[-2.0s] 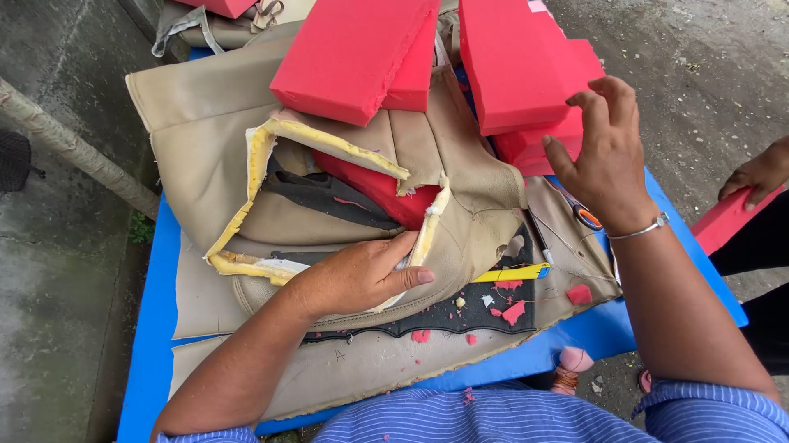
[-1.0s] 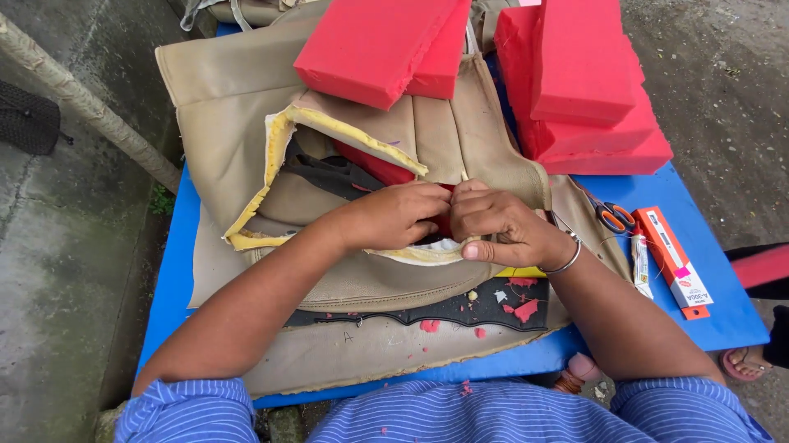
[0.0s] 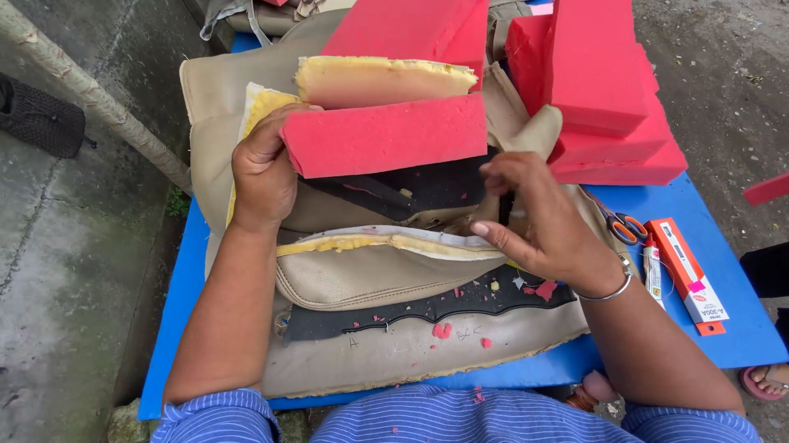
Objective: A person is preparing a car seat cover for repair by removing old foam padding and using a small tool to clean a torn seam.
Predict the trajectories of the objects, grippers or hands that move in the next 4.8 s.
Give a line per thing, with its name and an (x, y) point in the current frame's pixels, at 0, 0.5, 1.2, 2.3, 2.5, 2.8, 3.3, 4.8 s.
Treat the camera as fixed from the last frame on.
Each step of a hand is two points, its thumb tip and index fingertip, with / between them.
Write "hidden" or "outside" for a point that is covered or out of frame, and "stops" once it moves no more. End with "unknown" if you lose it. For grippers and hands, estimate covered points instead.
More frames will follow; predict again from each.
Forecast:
beige leather seat cover: (370, 185) (358, 184) (366, 173) (355, 166) (358, 167) (363, 170) (359, 165) (373, 164)
wide red foam block: (385, 135) (385, 147) (740, 2) (615, 106) stops
thick red foam block: (394, 27) (394, 27) (394, 27) (393, 9) (388, 12) (413, 76) stops
thin red foam block: (470, 43) (470, 43) (470, 43) (456, 20) (455, 27) (472, 81) stops
left hand: (306, 135)/(317, 124) (269, 162)/(309, 115) (328, 172)/(329, 159) (357, 222)/(369, 211) (356, 219)/(369, 210) (365, 199)/(372, 192) (370, 203)/(377, 186) (378, 198)/(366, 192)
right hand: (478, 227)/(486, 171) (465, 151)/(444, 109) (728, 59)/(742, 65) (434, 77)/(420, 29) (416, 116)/(413, 69) (433, 206)/(435, 178) (481, 190)/(474, 187) (443, 325)/(444, 272)

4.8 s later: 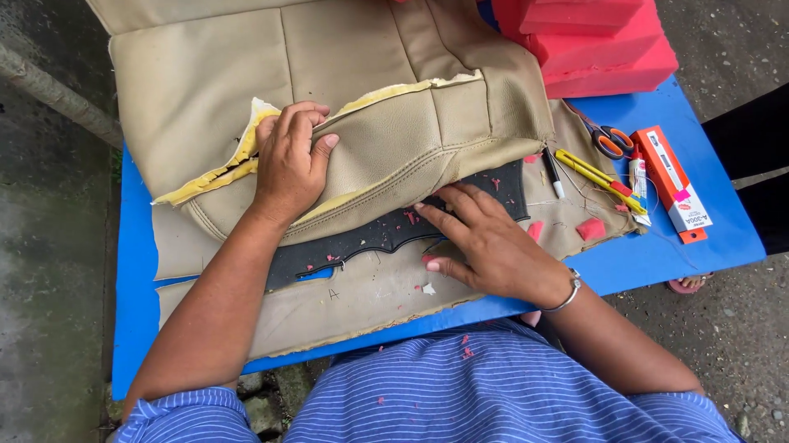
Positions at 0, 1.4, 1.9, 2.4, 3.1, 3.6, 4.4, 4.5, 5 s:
beige leather seat cover: (327, 92) (328, 95) (331, 87) (328, 86) (347, 132) (348, 138) (340, 140) stops
left hand: (338, 133)/(324, 127) (320, 128)/(311, 120) (344, 163)/(339, 156) (329, 209)/(350, 148) (321, 315)/(352, 293) (334, 180)/(344, 140) (340, 87)/(335, 81) (342, 87)/(339, 81) (308, 135)/(334, 82)
right hand: (425, 265)/(421, 210) (557, 360)/(543, 362) (478, 244)/(439, 182) (507, 139)/(448, 91) (506, 247)/(478, 237) (416, 239)/(390, 190) (360, 198)/(354, 178) (360, 200)/(354, 178) (373, 158)/(357, 101)

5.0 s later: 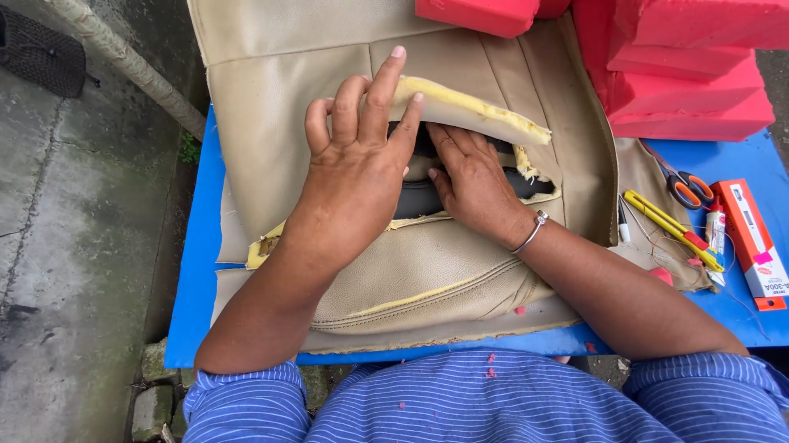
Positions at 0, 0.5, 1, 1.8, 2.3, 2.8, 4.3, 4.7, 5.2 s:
beige leather seat cover: (407, 154) (407, 140) (404, 138) (403, 137) (400, 142) (401, 144) (389, 146) (394, 140) (397, 137)
left hand: (382, 149)/(417, 103) (377, 84)/(378, 98) (372, 96)/(379, 97) (354, 91)/(382, 88) (341, 104)/(383, 93) (329, 88)/(357, 81) (329, 74)/(336, 74) (320, 77)/(349, 71) (331, 75)/(346, 78)
right hand: (434, 175)/(428, 119) (415, 150)/(406, 132) (414, 160)/(426, 148) (411, 160)/(394, 116) (411, 176)/(390, 165) (329, 198)/(303, 171) (301, 259)/(316, 241) (339, 222)/(341, 207) (392, 179)/(388, 176)

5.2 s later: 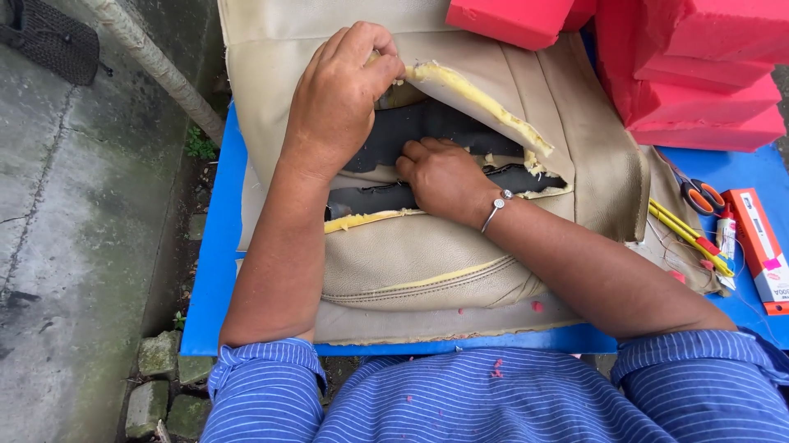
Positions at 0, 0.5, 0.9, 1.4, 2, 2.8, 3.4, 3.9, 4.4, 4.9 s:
beige leather seat cover: (425, 135) (422, 131) (421, 136) (425, 140) (433, 143) (437, 120) stops
left hand: (373, 71)/(389, 74) (378, 62)/(398, 62) (370, 74)/(406, 63) (379, 187)/(409, 186) (384, 148)/(358, 108) (392, 92)/(377, 78) (458, 193)/(449, 143) (455, 192)/(449, 141) (455, 191)/(450, 141) (456, 190)/(442, 132)
right hand: (415, 178)/(410, 174) (404, 188)/(390, 159) (409, 192)/(395, 160) (503, 211)/(509, 206) (504, 208)/(486, 185) (511, 187)/(508, 140) (492, 203)/(488, 160) (495, 201)/(490, 158) (493, 201)/(488, 160) (501, 202)/(502, 155)

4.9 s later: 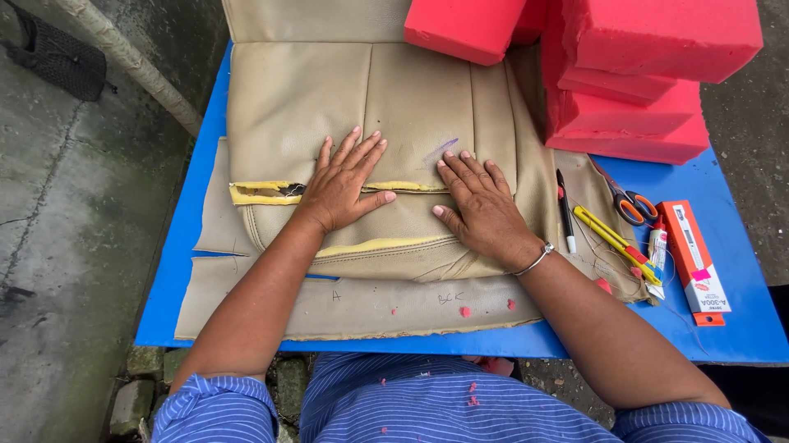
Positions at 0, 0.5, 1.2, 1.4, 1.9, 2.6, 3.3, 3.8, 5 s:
black pen with white cap: (565, 210) (565, 210) (565, 210) (565, 210) (565, 210) (565, 210) (565, 210) (565, 210) (622, 202)
left hand: (396, 197)/(385, 144) (400, 197)/(390, 147) (414, 195)/(409, 145) (419, 207)/(415, 160) (413, 198)/(416, 160) (459, 161)/(462, 158) (462, 184)/(462, 173) (458, 182)/(457, 175) (460, 184)/(453, 175)
right hand: (435, 210)/(438, 166) (443, 202)/(443, 164) (447, 199)/(456, 157) (442, 208)/(450, 165) (484, 188)/(490, 169) (473, 176)/(480, 150) (637, 184)/(632, 174) (602, 237)/(599, 220) (654, 220)/(661, 215)

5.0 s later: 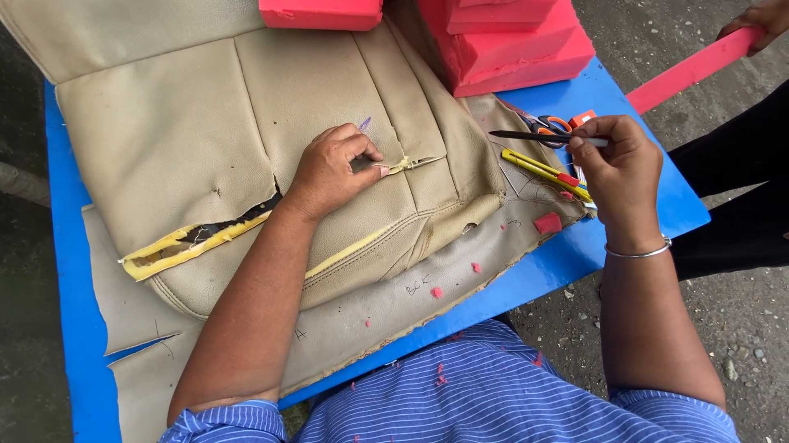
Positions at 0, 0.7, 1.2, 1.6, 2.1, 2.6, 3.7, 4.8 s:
yellow utility knife: (547, 175) (552, 152) (472, 105) (407, 107) (431, 115) (421, 138) (403, 102) (430, 69)
black pen with white cap: (549, 138) (510, 196) stops
left hand: (386, 169)/(376, 161) (386, 170)/(375, 161) (384, 172)/(376, 161) (388, 182)/(378, 163) (378, 156)/(374, 155) (362, 142)/(359, 142) (343, 125)/(345, 133) (346, 128)/(346, 136)
right hand: (576, 141)/(580, 135) (568, 163)/(570, 157) (493, 121)/(474, 103) (444, 116)/(423, 97) (470, 137)/(444, 104) (438, 155)/(425, 138) (447, 101)/(412, 106) (451, 69)/(421, 79)

